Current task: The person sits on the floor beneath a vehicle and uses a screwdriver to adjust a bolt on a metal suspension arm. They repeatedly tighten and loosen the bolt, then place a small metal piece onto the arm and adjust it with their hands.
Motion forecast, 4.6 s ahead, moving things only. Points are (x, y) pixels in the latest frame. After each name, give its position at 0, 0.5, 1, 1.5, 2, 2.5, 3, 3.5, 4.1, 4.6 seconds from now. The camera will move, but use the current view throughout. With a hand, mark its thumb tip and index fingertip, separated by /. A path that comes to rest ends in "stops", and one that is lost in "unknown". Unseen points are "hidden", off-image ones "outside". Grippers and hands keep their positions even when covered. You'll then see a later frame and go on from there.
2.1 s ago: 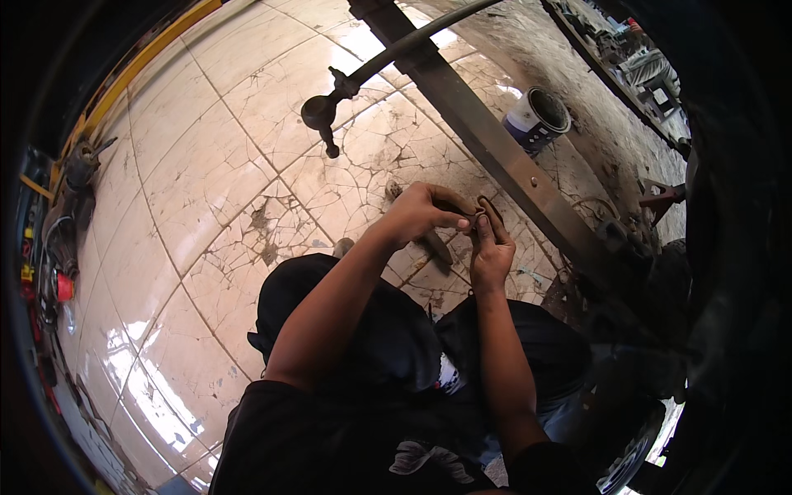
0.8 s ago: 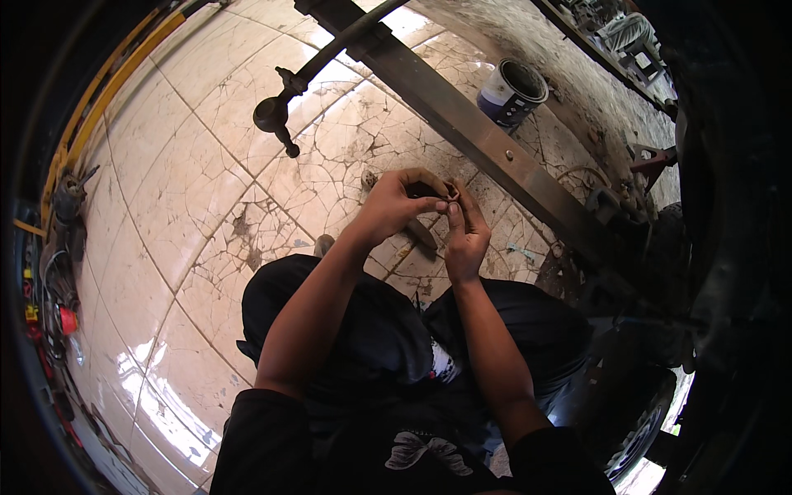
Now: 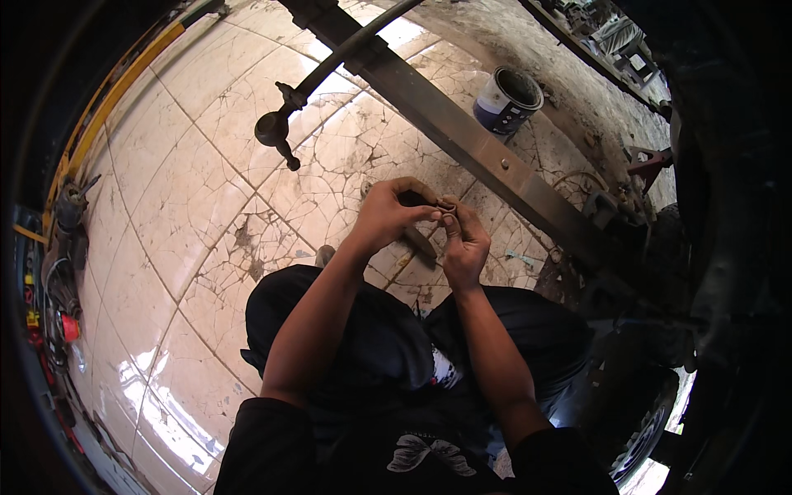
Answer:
steering tie rod with ball joint end: (272, 129) (272, 129) (272, 129) (272, 129) (304, 121) (312, 121) (311, 125) stops
folded brown sandpaper piece: (447, 207) (444, 205) (472, 211) (249, 151) hidden hidden hidden hidden hidden hidden
small torn sandpaper strip: hidden hidden hidden (333, 104) (292, 103) (299, 112) (283, 122) stops
left hand: (437, 215)/(433, 204) (440, 217)/(439, 203) (463, 219)/(466, 207) (259, 158)/(254, 145) (328, 115)/(308, 96) (338, 113)/(325, 118) stops
right hand: (446, 214)/(444, 199) (449, 211)/(447, 195) (478, 214)/(482, 199) (343, 122)/(344, 110) (298, 109)/(298, 101) (302, 110)/(301, 103) (288, 120)/(282, 112) stops

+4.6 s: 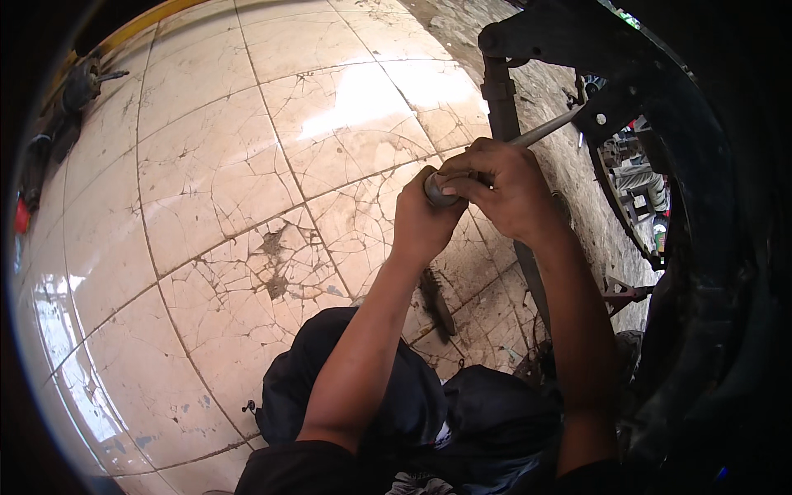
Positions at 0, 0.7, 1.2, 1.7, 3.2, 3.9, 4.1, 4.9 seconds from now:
small torn sandpaper strip: (442, 181) (446, 177) (442, 181) (452, 180) (443, 168) (440, 168) (446, 178) (439, 163)
right hand: (448, 187)/(442, 170) (456, 184)/(452, 171) (451, 187)/(447, 173) (455, 188)/(451, 175) (450, 175)/(449, 161) (445, 178)/(446, 164) (448, 182)/(450, 171) (439, 172)/(445, 161)

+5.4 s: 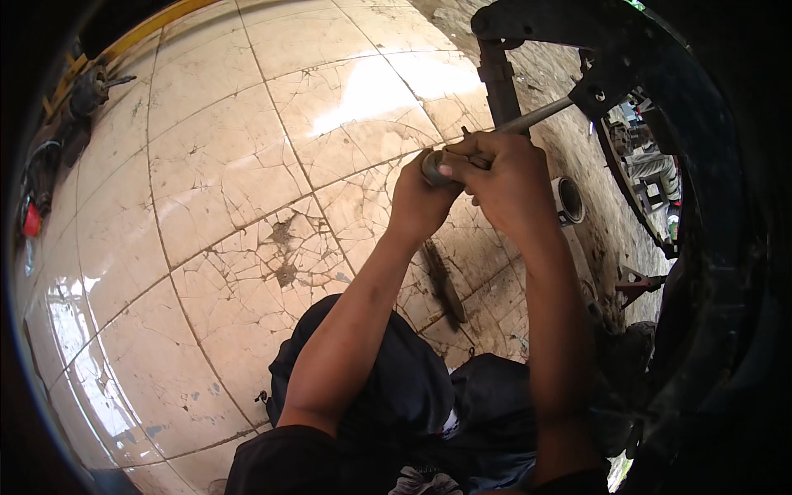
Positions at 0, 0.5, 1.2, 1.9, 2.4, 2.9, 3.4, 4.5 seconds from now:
small torn sandpaper strip: (444, 158) (448, 141) (453, 149) (425, 151) (441, 140) (443, 153) (451, 151) (438, 150)
right hand: (444, 163)/(450, 160) (441, 151)/(451, 140) (449, 152)/(457, 146) (431, 155)/(433, 146) (441, 151)/(448, 135) (445, 161)/(450, 151) (451, 160)/(459, 151) (440, 158)/(450, 147)

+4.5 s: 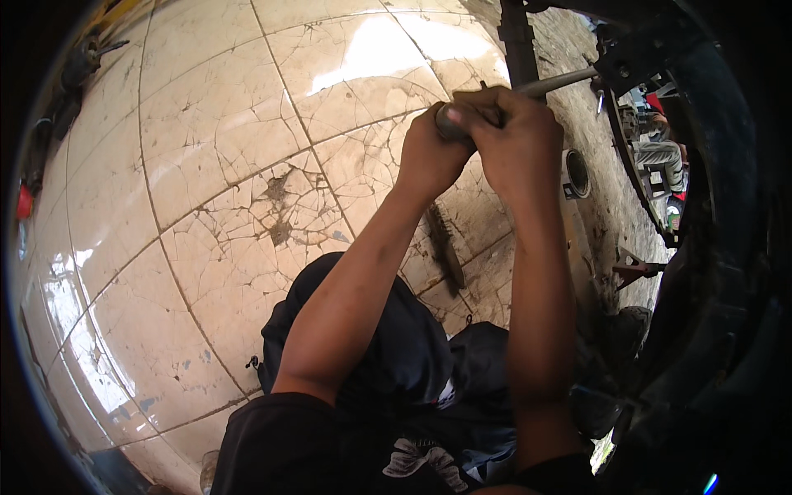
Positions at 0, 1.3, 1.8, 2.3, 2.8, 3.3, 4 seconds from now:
small torn sandpaper strip: (453, 104) (450, 100) (460, 104) (464, 95) (450, 95) (460, 103) (471, 109)

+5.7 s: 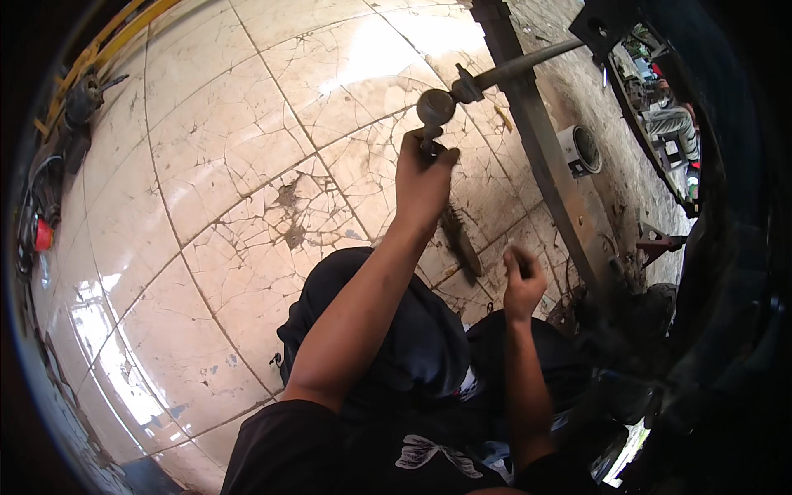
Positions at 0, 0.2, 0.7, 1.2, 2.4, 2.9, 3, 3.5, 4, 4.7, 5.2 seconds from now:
folded brown sandpaper piece: hidden (428, 159) (428, 154) (436, 148) (472, 136) (393, 75) (404, 74) (421, 75) (429, 84) (424, 71) (431, 67)
left hand: (451, 144)/(438, 127) (409, 135)/(416, 118) (403, 116)/(422, 112) (422, 136)/(438, 131) (487, 141)/(487, 136) (418, 80)/(399, 54) (426, 80)/(413, 57) (434, 81)/(429, 64) (430, 90)/(432, 72) (436, 84)/(422, 62) (436, 78)/(427, 71)
right hand: (508, 250)/(513, 243) (486, 257)/(490, 251) (466, 256)/(471, 248) (470, 255)/(476, 246) (545, 162)/(547, 143) (540, 101)/(543, 101) (541, 102)/(543, 102) (539, 102)/(542, 100) (534, 99)/(536, 99) stops

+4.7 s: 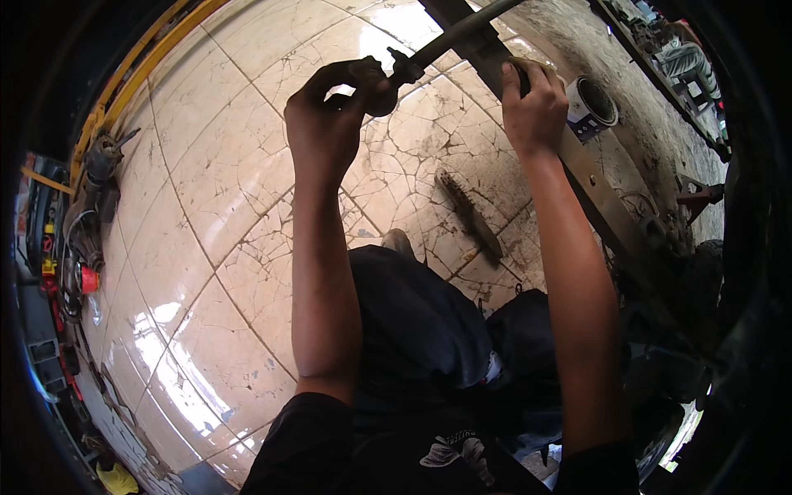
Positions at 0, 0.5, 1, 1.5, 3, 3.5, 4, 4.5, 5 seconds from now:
folded brown sandpaper piece: (368, 69) (374, 63) (377, 87) (383, 72) (386, 70) (383, 87) (376, 71) (376, 77) (375, 62)
left hand: (381, 78)/(366, 61) (381, 73)/(374, 68) (374, 92)/(375, 83) (376, 84)/(384, 70) (378, 81)/(384, 68) (370, 96)/(382, 84) (374, 80)/(375, 70) (373, 84)/(378, 72) (380, 75)/(380, 63)

